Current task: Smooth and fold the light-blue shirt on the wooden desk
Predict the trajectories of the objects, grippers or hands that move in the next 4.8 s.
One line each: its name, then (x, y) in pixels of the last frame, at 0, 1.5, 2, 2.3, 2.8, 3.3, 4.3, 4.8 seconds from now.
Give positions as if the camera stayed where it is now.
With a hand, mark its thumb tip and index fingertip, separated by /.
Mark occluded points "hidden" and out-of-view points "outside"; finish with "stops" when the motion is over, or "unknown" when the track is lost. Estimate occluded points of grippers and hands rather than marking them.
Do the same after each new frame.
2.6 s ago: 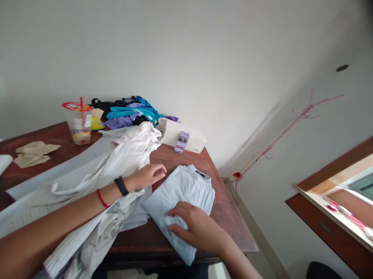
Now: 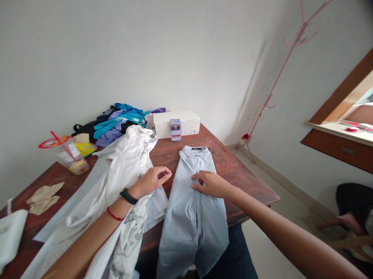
light-blue collared shirt: (194, 213) (211, 218) (212, 224) (212, 224) (204, 215) (201, 220) (200, 225) (196, 231)
left hand: (171, 175)/(172, 177) (171, 176)/(173, 168) (211, 181)/(203, 175) (210, 189)/(205, 185) (161, 179)/(163, 188) (181, 212)/(182, 200) (216, 199)/(224, 182) (154, 180)/(160, 172)
right hand: (193, 186)/(191, 180) (220, 184)/(228, 193) (224, 184)/(231, 193) (225, 183)/(233, 192) (229, 182)/(237, 192) (229, 182)/(235, 193) (226, 188)/(218, 178) (224, 186)/(220, 187)

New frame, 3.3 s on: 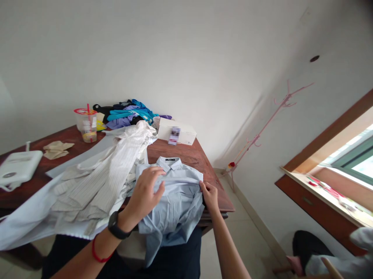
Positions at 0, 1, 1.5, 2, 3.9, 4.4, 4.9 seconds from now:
light-blue collared shirt: (172, 203) (170, 205) (167, 199) (157, 196) (154, 179) (142, 190) (142, 190)
left hand: (163, 181)/(166, 173) (188, 191)/(197, 180) (155, 152)/(160, 150) (95, 155)/(78, 135) (146, 184)/(149, 170) unknown
right hand: (201, 182)/(203, 192) (198, 184)/(194, 178) (196, 184)/(194, 186) (183, 195)/(184, 185) (158, 135)/(153, 129) (169, 184)/(172, 170) (174, 169)/(178, 169)

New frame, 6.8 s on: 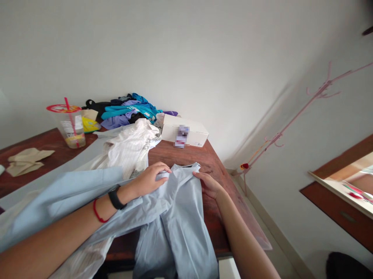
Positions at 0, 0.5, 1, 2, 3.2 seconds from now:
light-blue collared shirt: (166, 215) (166, 212) (166, 214) (154, 216) (152, 212)
left hand: (168, 178)/(173, 174) (168, 179)/(172, 174) (173, 186)/(175, 186) (167, 166)/(169, 176) (160, 157)/(171, 164)
right hand: (193, 173)/(190, 175) (195, 174)/(195, 170) (194, 173)/(194, 170) (165, 191)/(165, 189) (160, 264)/(161, 263)

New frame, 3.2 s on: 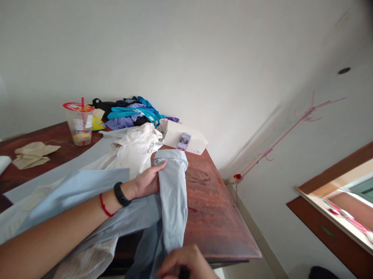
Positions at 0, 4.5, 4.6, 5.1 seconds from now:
light-blue collared shirt: (160, 213) (109, 163) (106, 170) (112, 162)
right hand: (168, 262)/(166, 262) (156, 117)/(158, 118) (151, 131)/(155, 129) (175, 177)/(172, 178)

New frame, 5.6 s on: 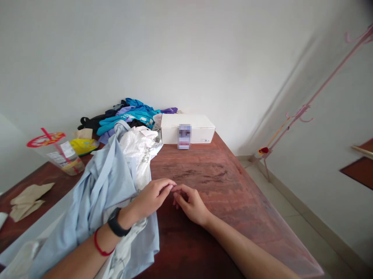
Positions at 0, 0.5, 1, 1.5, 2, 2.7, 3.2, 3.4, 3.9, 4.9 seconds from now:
left hand: (172, 185)/(178, 187) (170, 188)/(179, 185) (171, 190)/(179, 187) (171, 191)/(179, 189) (171, 194)/(178, 192) (171, 194)/(178, 191) (168, 193)/(177, 191) (167, 191)/(176, 191) (170, 193)/(177, 191) (170, 193)/(177, 190)

